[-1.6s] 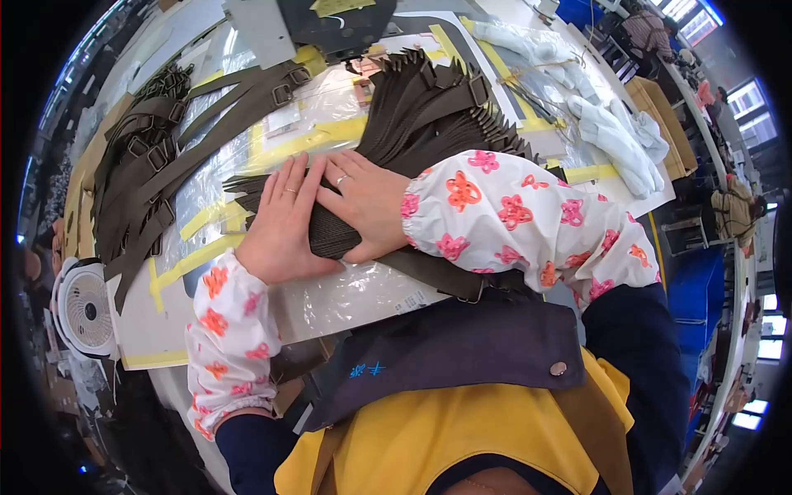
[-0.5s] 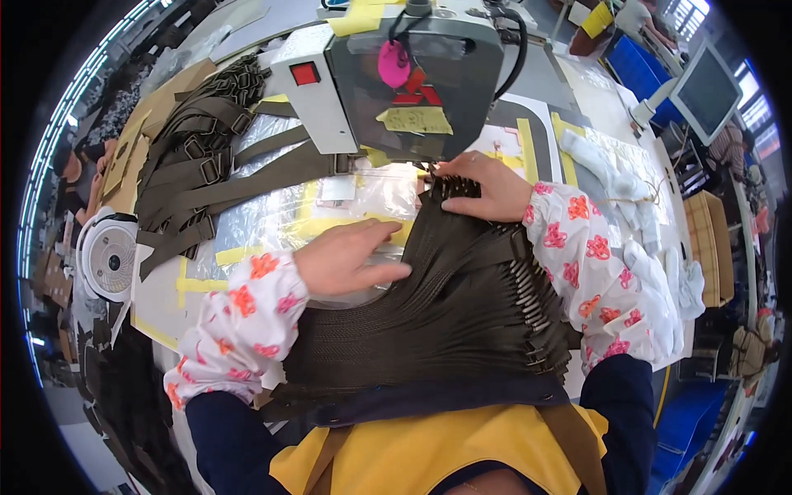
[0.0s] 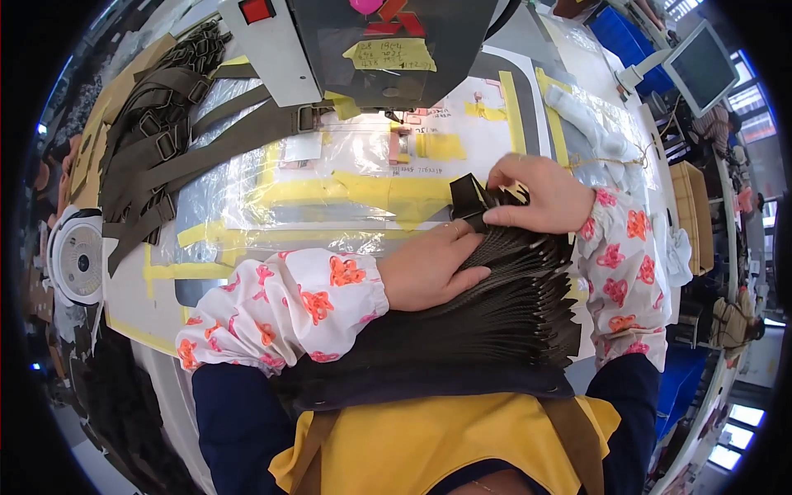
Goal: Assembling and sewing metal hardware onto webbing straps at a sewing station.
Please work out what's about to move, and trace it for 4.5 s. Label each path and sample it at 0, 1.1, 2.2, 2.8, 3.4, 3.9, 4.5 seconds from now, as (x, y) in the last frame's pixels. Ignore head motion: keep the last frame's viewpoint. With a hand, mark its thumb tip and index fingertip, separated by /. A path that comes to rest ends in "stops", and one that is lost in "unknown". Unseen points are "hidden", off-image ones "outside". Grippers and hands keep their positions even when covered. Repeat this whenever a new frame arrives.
stack of olive webbing straps: (464, 309) (423, 318) stops
olive webbing strap with metal buckle: hidden (410, 210) (323, 201) (339, 207) (339, 215) (336, 159) (344, 126)
left hand: (483, 278)/(477, 243) (367, 212)/(383, 201) (397, 173)/(388, 177) (395, 188)/(399, 168) (401, 172)/(396, 174) (394, 180)/(395, 166) (393, 167)/(407, 150)
right hand: (495, 219)/(498, 185) (469, 229)/(475, 203) (419, 170)/(407, 189) (416, 162)/(403, 185) (411, 164)/(413, 185) (423, 148)/(416, 166) (431, 152)/(429, 129)

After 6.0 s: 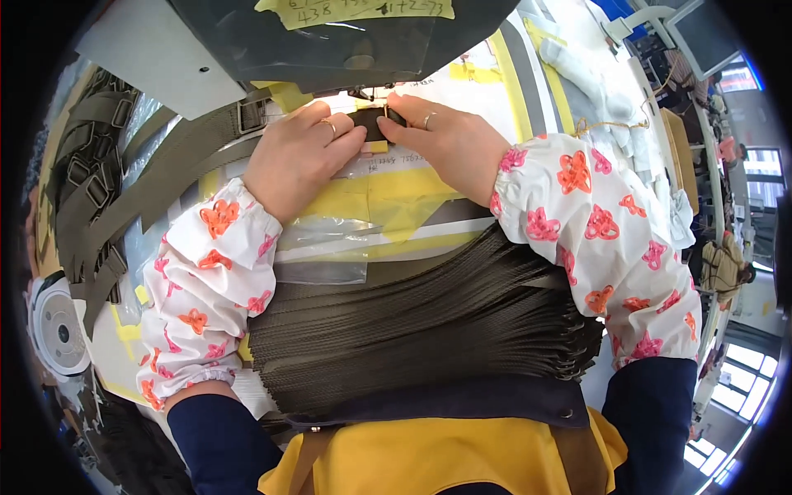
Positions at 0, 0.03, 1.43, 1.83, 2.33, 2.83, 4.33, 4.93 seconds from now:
olive webbing strap with metal buckle: (266, 142) (265, 142) (255, 137) (240, 130) (253, 137) (248, 154) (255, 140) (193, 152)
left hand: (349, 151)/(361, 134) (349, 151)/(361, 134) (359, 140)/(374, 132) (337, 135)/(356, 122) (348, 168)/(375, 146) (354, 163)/(367, 149) (277, 138)/(285, 124) (198, 152)/(194, 109)
right hand: (418, 142)/(391, 125) (420, 142)/(394, 126) (449, 144)/(419, 121) (428, 144)/(409, 117) (424, 154)/(397, 124) (431, 170)/(405, 142) (422, 148)/(417, 135) (373, 192)/(344, 177)

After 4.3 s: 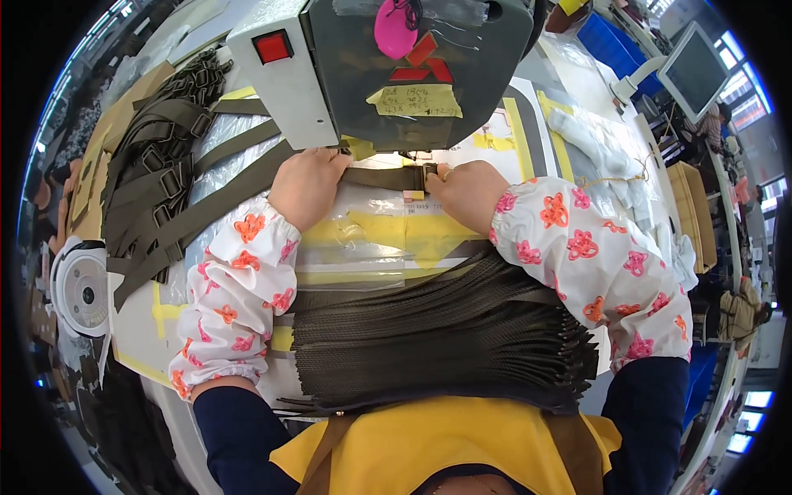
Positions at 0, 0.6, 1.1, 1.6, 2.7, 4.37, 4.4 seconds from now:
olive webbing strap with metal buckle: (316, 171) (259, 174) (210, 129) (217, 144) (217, 144) hidden hidden
olive webbing strap with metal buckle: hidden (347, 305) (374, 300) (368, 274) (316, 176) (363, 164) (362, 165)
left hand: (330, 176)/(337, 165) (262, 176)/(264, 140) (258, 124)/(282, 108) (309, 207)/(310, 175) (410, 234)/(408, 235) (405, 197)/(427, 175) (405, 198)/(427, 177)
right hand: (446, 195)/(442, 184) (404, 225)/(382, 211) (483, 268)/(479, 253) (473, 234)/(474, 221) (425, 212)/(431, 170) (450, 170)/(447, 147) (449, 171)/(446, 147)

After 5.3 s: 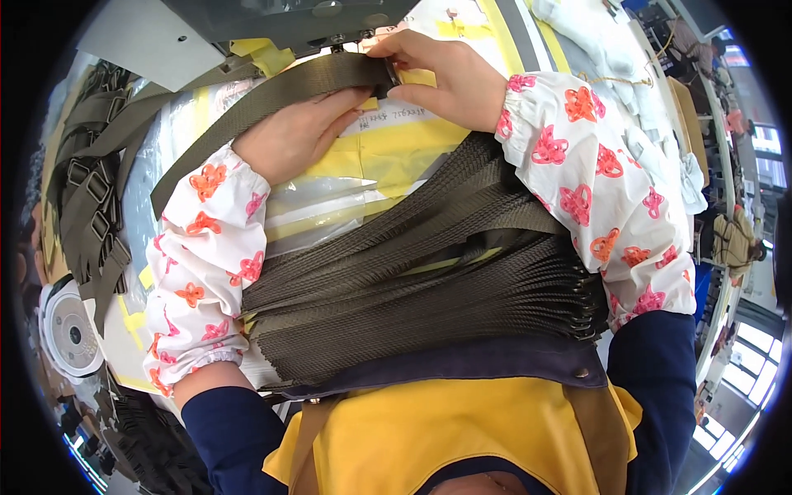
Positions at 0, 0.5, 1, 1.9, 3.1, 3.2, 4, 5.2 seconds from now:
olive webbing strap with metal buckle: (266, 99) (254, 101) (252, 115) (261, 111) (262, 78) (256, 80) (248, 109) (239, 91)
left hand: (350, 117)/(363, 94) (349, 124)/(354, 107) (324, 113)/(339, 96) (313, 111)/(339, 91) (328, 81)/(345, 65) (335, 81)/(352, 62) (342, 115)/(359, 89) (332, 80)/(338, 67)
right hand: (397, 91)/(370, 55) (392, 97)/(374, 77) (402, 99)/(376, 80) (378, 103)/(376, 108) (424, 90)/(399, 65) (434, 90)/(407, 60) (424, 115)/(397, 86) (411, 83)/(394, 67)

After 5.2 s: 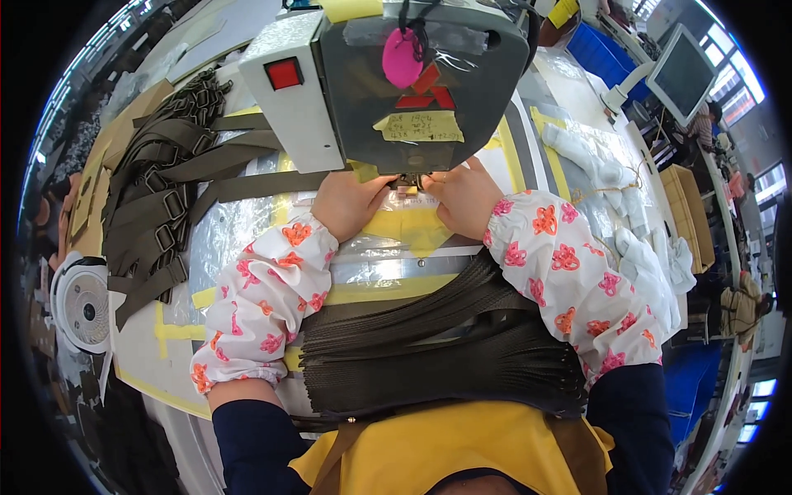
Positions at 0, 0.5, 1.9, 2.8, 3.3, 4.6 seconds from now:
stack of olive webbing straps: (443, 346) (443, 346) (460, 337) (448, 350) stops
olive webbing strap with metal buckle: (316, 182) (337, 199) (289, 180) (258, 171) (269, 176) (269, 176)
olive webbing strap with metal buckle: hidden hidden hidden (340, 241) (332, 222) (334, 199)
left hand: (385, 191)/(390, 181) (373, 210)/(394, 194) (383, 314)/(380, 296) (338, 179)/(336, 146) (376, 224)/(375, 204) (406, 195)/(407, 201)
right hand: (443, 202)/(432, 188) (454, 215)/(451, 205) (504, 258)/(507, 233) (412, 260)/(412, 241) (422, 227)/(425, 220) (417, 217)/(428, 175)

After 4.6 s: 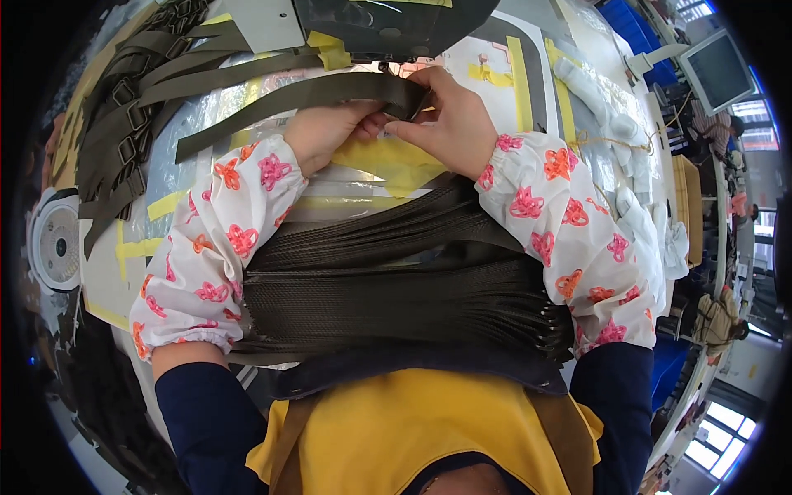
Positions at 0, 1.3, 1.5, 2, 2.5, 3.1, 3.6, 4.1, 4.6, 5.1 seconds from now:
olive webbing strap with metal buckle: (297, 95) (307, 96) (325, 81) (312, 91) (297, 85) (295, 97) (299, 96) (303, 94) (304, 82) (318, 75)
left hand: (383, 96)/(384, 104) (380, 127)/(395, 111) (382, 125)/(405, 98) (381, 126)/(395, 107) (379, 126)/(385, 111) (372, 125)/(384, 109) (365, 102)/(395, 95) (368, 132)/(389, 121) (373, 123)/(397, 107) (382, 114)/(402, 101)
right hand: (393, 122)/(412, 76) (408, 107)/(408, 79) (421, 98)/(422, 66) (412, 96)/(421, 73) (414, 115)/(399, 86) (429, 123)/(407, 100) (432, 118)/(424, 106) (431, 118)/(427, 110) (426, 122)/(426, 99) (437, 93)/(446, 66)

